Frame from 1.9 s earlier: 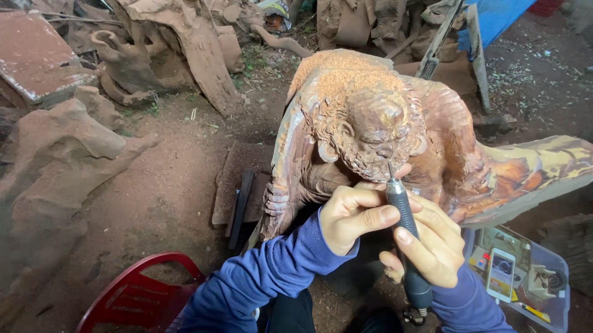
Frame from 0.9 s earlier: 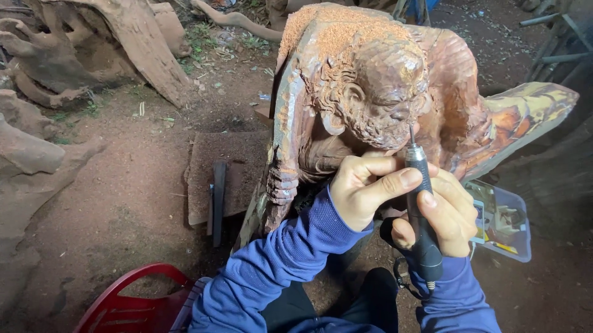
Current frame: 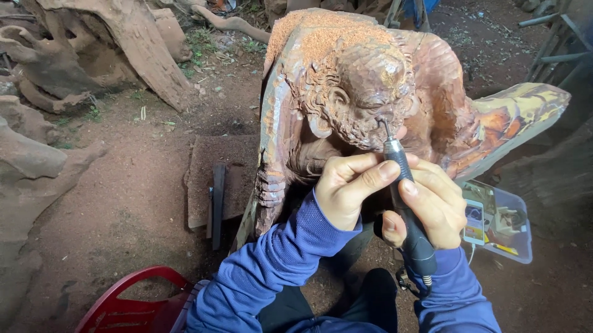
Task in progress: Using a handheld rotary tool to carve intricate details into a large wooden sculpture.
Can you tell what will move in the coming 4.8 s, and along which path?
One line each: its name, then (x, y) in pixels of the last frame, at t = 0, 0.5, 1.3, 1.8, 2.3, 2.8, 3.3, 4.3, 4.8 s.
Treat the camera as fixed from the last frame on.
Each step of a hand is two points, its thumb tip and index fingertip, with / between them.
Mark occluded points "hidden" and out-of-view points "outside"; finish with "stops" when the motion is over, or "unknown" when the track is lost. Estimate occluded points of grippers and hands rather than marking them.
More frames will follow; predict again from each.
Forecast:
black handheld rotary carving tool: (407, 203) (406, 206) (415, 209) (416, 208) (416, 208) (440, 198) stops
left hand: (395, 168)/(414, 158) (392, 160)/(407, 151) (396, 170)/(408, 158) (393, 167)/(405, 148) (392, 169)/(406, 154) (417, 163)/(425, 146) (412, 161)/(424, 146) (408, 162)/(422, 150) (407, 163)/(421, 149)
right hand: (392, 220)/(405, 184) (378, 218)/(395, 182) (400, 226)/(410, 188) (402, 218)/(410, 184) (401, 219)/(408, 186) (418, 212)/(426, 176) (426, 206)/(432, 175) stops

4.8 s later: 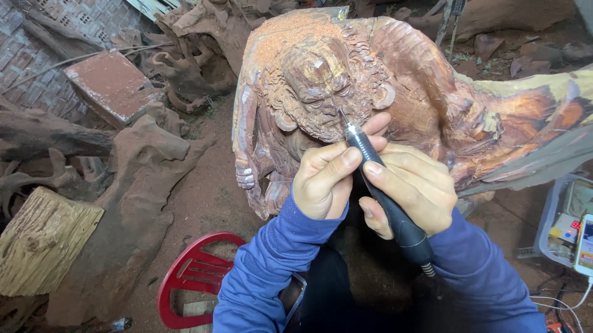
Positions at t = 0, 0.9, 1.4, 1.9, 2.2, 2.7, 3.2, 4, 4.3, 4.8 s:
black handheld rotary carving tool: (386, 194) (389, 197) (384, 217) (361, 197) (359, 197) (359, 197) (361, 199) (359, 199) (360, 199) (363, 201)
left hand: (357, 154)/(382, 140) (360, 156)/(383, 142) (359, 179)/(383, 161) (337, 156)/(371, 144) stops
right hand: (360, 198)/(363, 167) (361, 202)/(364, 169) (351, 220)/(358, 189) (335, 196)/(336, 168) (332, 197)/(336, 167) (331, 197)/(338, 168) (336, 197)/(341, 169) (333, 198)/(339, 169) stops

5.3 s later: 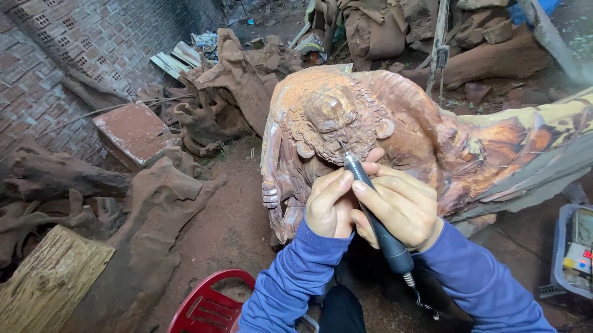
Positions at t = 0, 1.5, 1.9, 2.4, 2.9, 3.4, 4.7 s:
black handheld rotary carving tool: (375, 213) (388, 213) (388, 213) (389, 214) (387, 214) (384, 213) (398, 203)
right hand: (352, 208)/(350, 184) (366, 206)/(364, 180) (365, 205)/(363, 179) (367, 205)/(363, 180) (366, 207)/(362, 183) (362, 207)/(360, 183) (381, 199)/(379, 167)

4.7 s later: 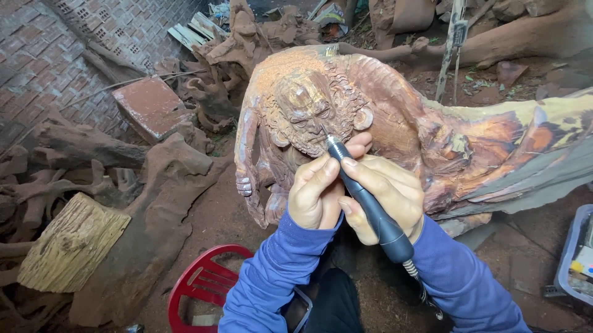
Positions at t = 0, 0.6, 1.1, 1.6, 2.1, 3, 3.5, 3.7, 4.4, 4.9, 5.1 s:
black handheld rotary carving tool: (367, 199) (367, 201) (370, 204) (363, 216) (354, 207) (348, 207) (340, 215) (333, 209) (329, 227) (328, 209) (319, 207)
left hand: (334, 164)/(360, 147) (337, 166)/(361, 151) (341, 168)/(363, 154) (334, 175)/(360, 162) (327, 169)/(357, 157) (328, 169)/(357, 158) (330, 177)/(350, 163) (324, 170)/(348, 160) (321, 184)/(336, 186) (313, 168)/(323, 182) (301, 161)/(311, 178)
right hand: (344, 195)/(344, 160) (346, 199)/(345, 166) (347, 203)/(345, 170) (337, 217)/(337, 184) (324, 206)/(324, 177) (320, 205)/(322, 176) (312, 222)/(325, 182) (304, 214)/(319, 174) (304, 215)/(321, 181) (313, 194)/(335, 163) (307, 194)/(327, 161)

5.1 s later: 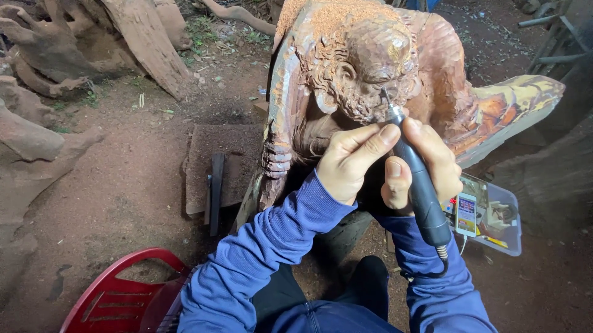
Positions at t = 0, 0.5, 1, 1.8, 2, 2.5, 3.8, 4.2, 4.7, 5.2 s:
black handheld rotary carving tool: (416, 176) (414, 179) (412, 178) (411, 180) (413, 181) (416, 178) (444, 165) (448, 163) (442, 161) (440, 162)
left hand: (397, 124)/(409, 144) (393, 128)/(410, 131) (388, 134)/(403, 138) (383, 137)/(399, 133) (384, 137)/(399, 135) (396, 128)/(414, 131) (420, 132)/(426, 118) (415, 130)/(424, 116) (411, 127)/(419, 111) (410, 127)/(417, 110)
right hand: (388, 163)/(407, 126) (385, 168)/(398, 132) (382, 168)/(396, 134) (383, 168)/(394, 136) (383, 167)/(395, 135) (384, 162)/(400, 129) (436, 189)/(445, 157) (454, 186)/(455, 152) (444, 183)/(446, 148) (441, 184)/(443, 147)

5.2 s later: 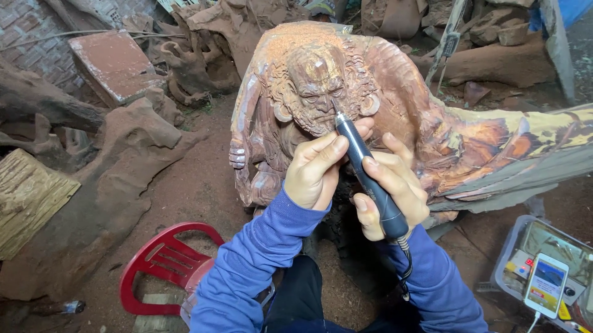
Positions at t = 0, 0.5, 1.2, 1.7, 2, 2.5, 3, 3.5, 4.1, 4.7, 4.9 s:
black handheld rotary carving tool: (370, 178) (368, 176) (365, 175) (366, 174) (366, 174) (365, 175) (367, 176) (367, 184) (343, 180) stops
left hand: (344, 140)/(362, 126) (345, 140)/(363, 125) (344, 139)/(362, 124) (344, 139)/(362, 125) (344, 139)/(362, 125) (345, 139)/(363, 125) (347, 138)/(362, 124) (352, 150)/(366, 137) (328, 146)/(349, 136) (324, 148)/(345, 138) (323, 148)/(345, 140)
right hand: (357, 197)/(365, 161) (355, 198)/(363, 161) (351, 196)/(361, 161) (352, 196)/(362, 162) (352, 197)/(362, 162) (351, 199)/(362, 164) (353, 199)/(363, 165) (352, 208)/(365, 180) (327, 200)/(335, 172) (325, 202)/(332, 174) (324, 202)/(330, 174)

